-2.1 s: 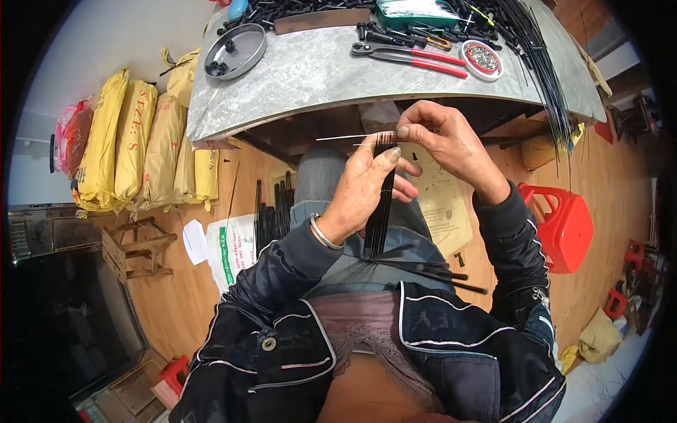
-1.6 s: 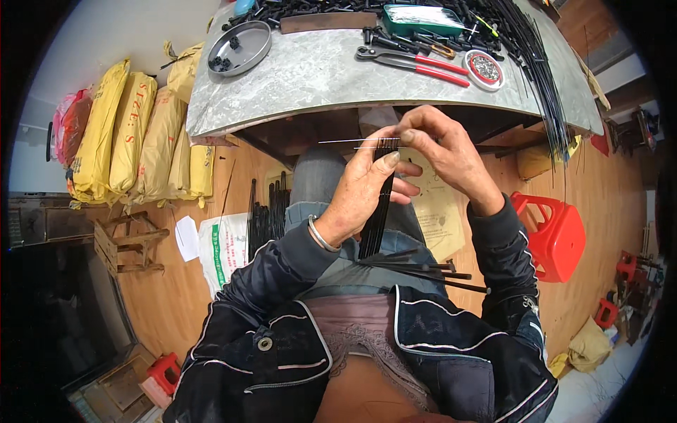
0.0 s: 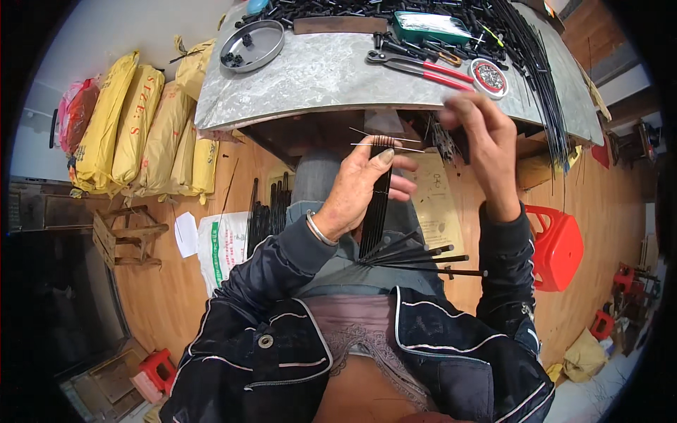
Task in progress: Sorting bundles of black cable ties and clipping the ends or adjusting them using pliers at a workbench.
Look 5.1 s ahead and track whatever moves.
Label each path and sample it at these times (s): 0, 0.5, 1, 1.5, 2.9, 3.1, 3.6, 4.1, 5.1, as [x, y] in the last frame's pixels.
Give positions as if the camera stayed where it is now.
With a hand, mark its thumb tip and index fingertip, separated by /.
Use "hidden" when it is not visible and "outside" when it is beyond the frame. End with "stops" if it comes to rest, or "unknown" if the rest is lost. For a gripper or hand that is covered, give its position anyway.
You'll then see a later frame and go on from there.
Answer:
bundle of black umbrella ribs: [376, 209] [378, 212] [375, 208] [368, 210] [366, 208] [368, 205] [375, 191] [386, 179] [383, 177]
left hand: [390, 149]/[398, 144] [394, 161]/[404, 145] [342, 113]/[360, 121] [354, 116]/[357, 122] [361, 137]/[353, 142] [361, 136]/[353, 140] [325, 23]/[329, 27] outside outside
right hand: [460, 105]/[446, 100] [377, 181]/[365, 172] [373, 170]/[352, 171] [362, 173]/[346, 170] [366, 167]/[354, 163] [366, 168]/[359, 161] [370, 161]/[366, 157] [376, 157]/[373, 159] [373, 157]/[372, 155]

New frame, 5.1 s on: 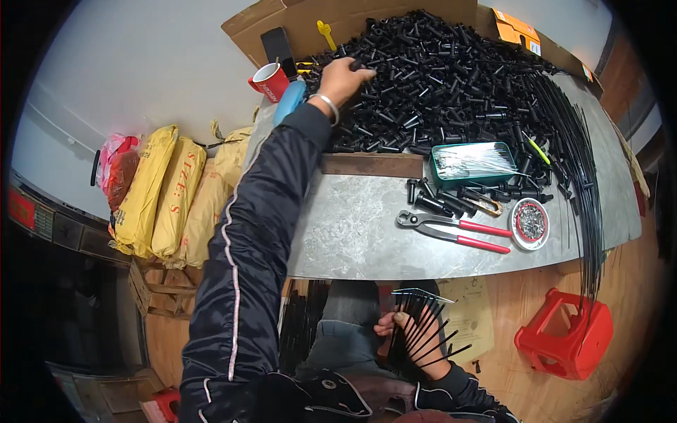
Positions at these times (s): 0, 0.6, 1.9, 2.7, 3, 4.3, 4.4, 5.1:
bundle of black umbrella ribs: [403, 333] [399, 340] [396, 365] [394, 364] [393, 363] [393, 363] [392, 363] [386, 364]
black plastic sleeve with flared end: [357, 66] [381, 159] [369, 290] [366, 289] [365, 287] [365, 289] [363, 290] [354, 315]
black plastic notched tube: hidden hidden [402, 309] [396, 309] [396, 308] [393, 311] [393, 312] [383, 305]
thin silver wire: [421, 293] [415, 291] [427, 317] [423, 316] [423, 315] [422, 314] [421, 314] [411, 317]
left hand: [370, 74]/[358, 71] [409, 171]/[412, 175] [397, 300]/[401, 287] [394, 298]/[397, 286] [395, 298]/[396, 286] [397, 300]/[397, 292] [395, 300]/[395, 293] [378, 324]/[380, 307]
right hand: [396, 314]/[396, 309] [403, 314]/[391, 319] [401, 337]/[391, 330] [398, 336]/[390, 334] [396, 336]/[389, 333] [395, 335]/[388, 331] [394, 335]/[387, 331] [379, 340]/[377, 325]

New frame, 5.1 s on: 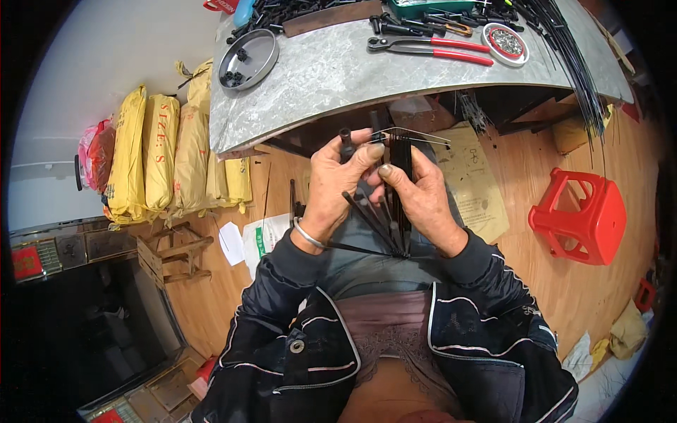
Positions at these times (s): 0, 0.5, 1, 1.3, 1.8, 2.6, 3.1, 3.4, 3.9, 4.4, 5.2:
bundle of black umbrella ribs: [399, 201] [394, 203] [391, 206] [392, 212] [390, 208] [384, 210] stops
black plastic sleeve with flared end: [347, 145] [340, 137] [338, 150] [341, 151] [330, 136] [346, 102] [347, 97] [347, 103] [355, 104] [365, 102] [357, 103]
black plastic notched tube: [376, 126] [369, 126] [362, 131] [369, 137] [373, 132] [368, 132] [364, 133] [367, 146] [369, 142] hidden hidden
thin silver wire: [410, 133] [399, 134] [388, 133] [382, 136] [395, 138] [387, 139] [386, 138] stops
left hand: [375, 145]/[374, 135] [372, 144]/[368, 132] [367, 149]/[363, 137] [368, 158]/[365, 146] [345, 133]/[360, 126] [328, 82]/[365, 89] [334, 85]/[375, 89] [360, 104]/[386, 106] [355, 103]/[372, 82] [362, 103]/[376, 85] [356, 108]/[374, 96]
right hand: [383, 167]/[377, 155] [376, 174]/[378, 170] [372, 175]/[374, 187] [376, 180]/[370, 190] [370, 169]/[372, 145] [367, 165]/[369, 160] [364, 166]/[366, 157] [366, 165]/[368, 160] [370, 165]/[369, 164] [371, 163]/[371, 162] [373, 160]/[371, 159]

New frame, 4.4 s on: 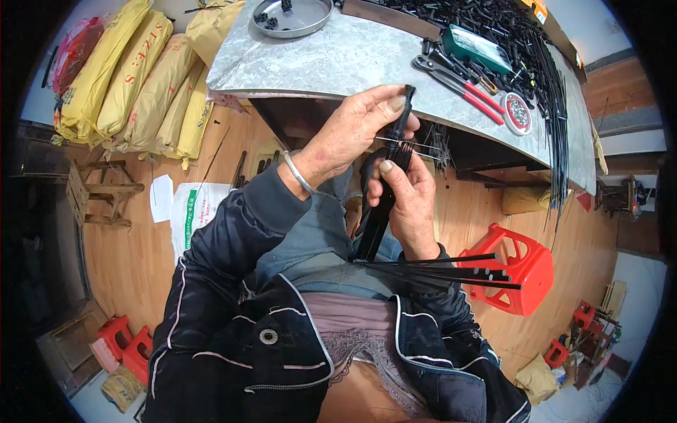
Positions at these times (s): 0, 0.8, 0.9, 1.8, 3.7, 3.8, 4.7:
bundle of black umbrella ribs: [380, 211] [379, 213] [379, 214] [386, 207] [393, 201] stops
black plastic sleeve with flared end: [405, 107] [396, 104] [397, 105] [398, 115] [418, 114] stops
black plastic notched tube: hidden hidden hidden [393, 145] [409, 147] [408, 146] [412, 151]
thin silver wire: [409, 144] [409, 142] [409, 143] [409, 146] [424, 145] [423, 145] [430, 154]
left hand: [408, 107]/[416, 97] [399, 109]/[410, 105] [398, 107]/[409, 108] [396, 160]/[398, 136] [414, 158]/[409, 133] [413, 158]/[409, 134] [421, 160]/[417, 137]
right hand: [385, 162]/[381, 161] [387, 161]/[381, 158] [388, 160]/[381, 158] [385, 171]/[380, 168] [404, 162]/[396, 170] [403, 162]/[396, 170] [400, 172]/[405, 175]

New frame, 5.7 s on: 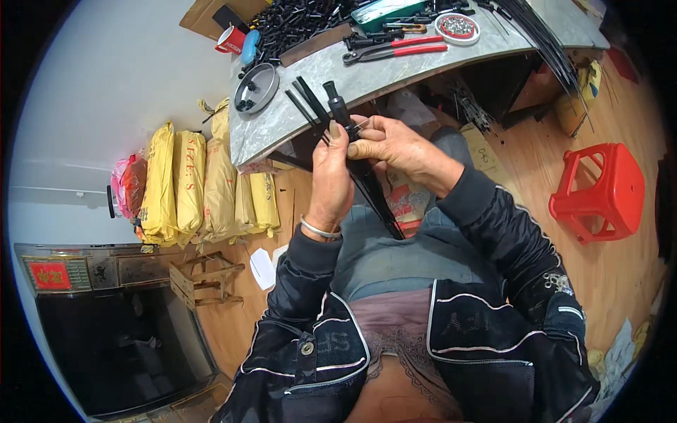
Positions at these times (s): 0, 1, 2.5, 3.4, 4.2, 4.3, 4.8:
bundle of black umbrella ribs: [365, 178] [368, 170] [340, 162] [340, 169] [348, 173] stops
red-handled pliers: [394, 50] [394, 50] [394, 136] [412, 182] [416, 172] [415, 179] [407, 175]
black plastic sleeve with flared end: [335, 102] [339, 95] [321, 100] [330, 111] [340, 105] stops
left hand: [333, 120]/[366, 122] [340, 114]/[361, 114] [322, 121]/[350, 128] [322, 136]/[359, 143] [329, 132]/[366, 143] stops
right hand: [347, 151]/[353, 138] [373, 123]/[373, 135] [419, 150]/[412, 132] [429, 193]/[421, 193] [429, 187]/[424, 181] [423, 194]/[420, 206] [406, 193]/[428, 209]

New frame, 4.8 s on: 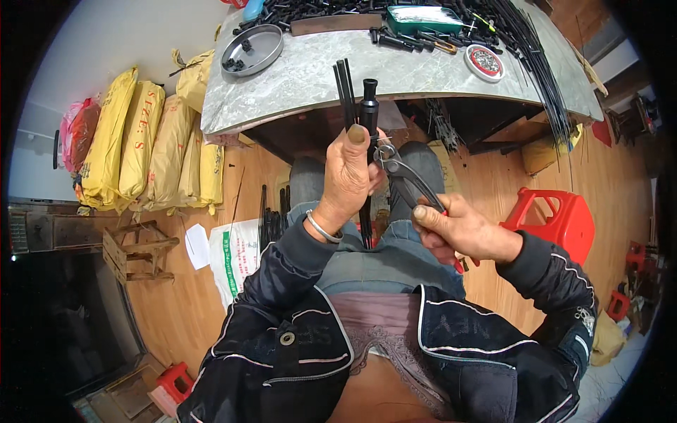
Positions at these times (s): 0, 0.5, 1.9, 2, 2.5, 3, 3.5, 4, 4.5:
red-handled pliers: [418, 195] [432, 162] [433, 187] [440, 186] [435, 190] [436, 187] [435, 185] [443, 189] [434, 196]
black plastic sleeve with flared end: [369, 100] [378, 95] [364, 94] [366, 94] [361, 94] [361, 99] [355, 101] [363, 101] [371, 102]
left hand: [356, 127]/[385, 146] [370, 119]/[388, 139] [377, 119]/[377, 142] [378, 116]/[384, 133] [355, 108]/[380, 132] [371, 117]/[376, 132] [359, 119]/[376, 132] [362, 122]/[382, 138] [364, 123]/[384, 138]
right hand: [415, 212]/[429, 231] [455, 185]/[460, 170] [433, 212]/[431, 195] [443, 219]/[433, 203] [444, 224]/[446, 222] [456, 226]/[451, 215] [455, 227]/[448, 209] [475, 218]/[458, 219] [459, 211]/[452, 229]

